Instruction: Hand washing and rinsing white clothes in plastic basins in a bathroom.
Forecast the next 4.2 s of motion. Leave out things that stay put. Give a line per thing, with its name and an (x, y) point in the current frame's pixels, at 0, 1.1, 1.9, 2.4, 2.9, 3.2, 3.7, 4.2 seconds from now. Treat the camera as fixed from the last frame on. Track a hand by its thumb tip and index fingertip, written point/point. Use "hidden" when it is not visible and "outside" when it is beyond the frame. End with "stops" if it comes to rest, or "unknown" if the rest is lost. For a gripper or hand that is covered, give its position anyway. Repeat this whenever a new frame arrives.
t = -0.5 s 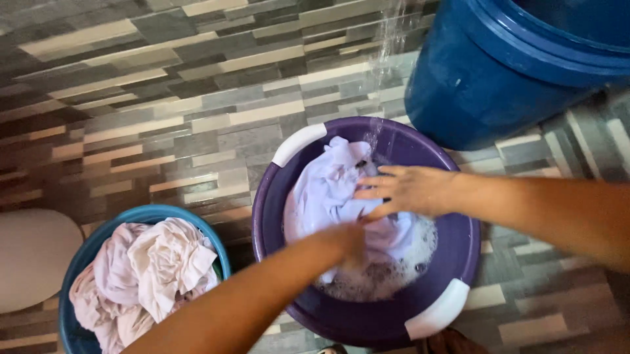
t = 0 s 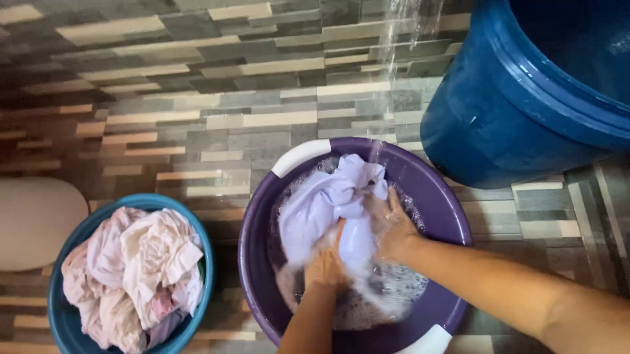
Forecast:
lavender-white shirt with green trim: (333, 208) (355, 212) (336, 210) (343, 228) (337, 231) (342, 229) (357, 225) (400, 124)
left hand: (367, 270)/(348, 233) (300, 223)/(286, 198) (338, 220)/(324, 224) (256, 197)/(273, 213) (263, 232)/(258, 208) (255, 208)/(260, 207) (366, 188)/(323, 164) (341, 168)/(318, 150)
right hand: (374, 261)/(372, 220) (404, 209)/(385, 176) (363, 225)/(354, 198) (404, 200)/(399, 194) (424, 164)/(420, 161) (451, 140)/(431, 141) (363, 155)/(352, 144) outside

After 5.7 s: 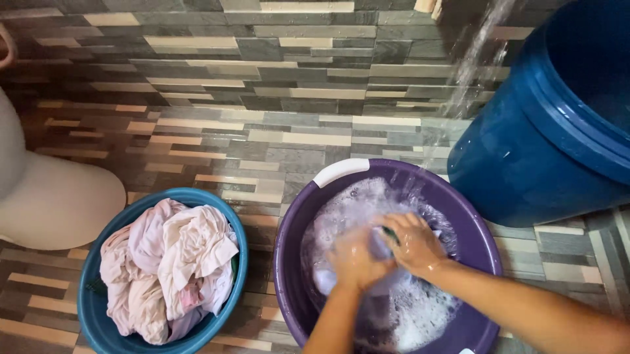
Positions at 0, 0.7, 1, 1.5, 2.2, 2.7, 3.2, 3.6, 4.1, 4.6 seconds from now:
lavender-white shirt with green trim: (374, 248) (451, 172) (381, 214) (373, 248) (391, 210) (408, 208) (400, 250) (423, 201) (391, 284) (372, 286)
left hand: (397, 263)/(364, 218) (370, 218)/(352, 182) (362, 213)/(350, 177) (351, 242)/(346, 224) (394, 232)/(379, 146) (341, 200)/(366, 171) (359, 210)/(378, 210) (327, 208)/(366, 198) (427, 219)/(412, 226) (398, 219)/(383, 231)
right hand: (392, 242)/(385, 223) (541, 89)/(547, 93) (410, 220)/(418, 190) (379, 246)/(373, 214) (407, 188)/(376, 199) (480, 162)/(433, 174) (407, 228)/(398, 223) (455, 183)/(450, 192) outside/(377, 334) (364, 316)/(354, 292)

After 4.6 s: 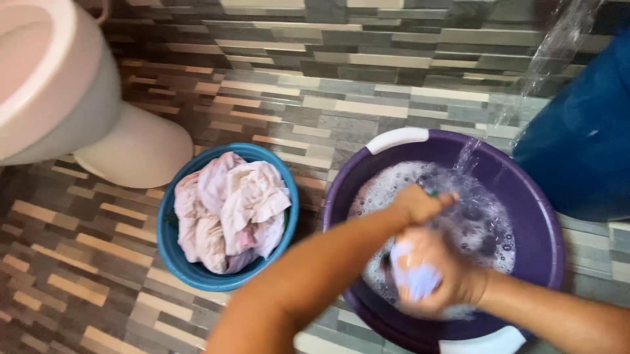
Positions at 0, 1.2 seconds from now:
lavender-white shirt with green trim: (415, 261) (361, 130)
crumpled pinkish-white garment: (253, 199) (249, 172)
left hand: (450, 198)/(430, 210) (248, 156)/(232, 147)
right hand: (406, 287)/(399, 262) (416, 90)/(383, 87)

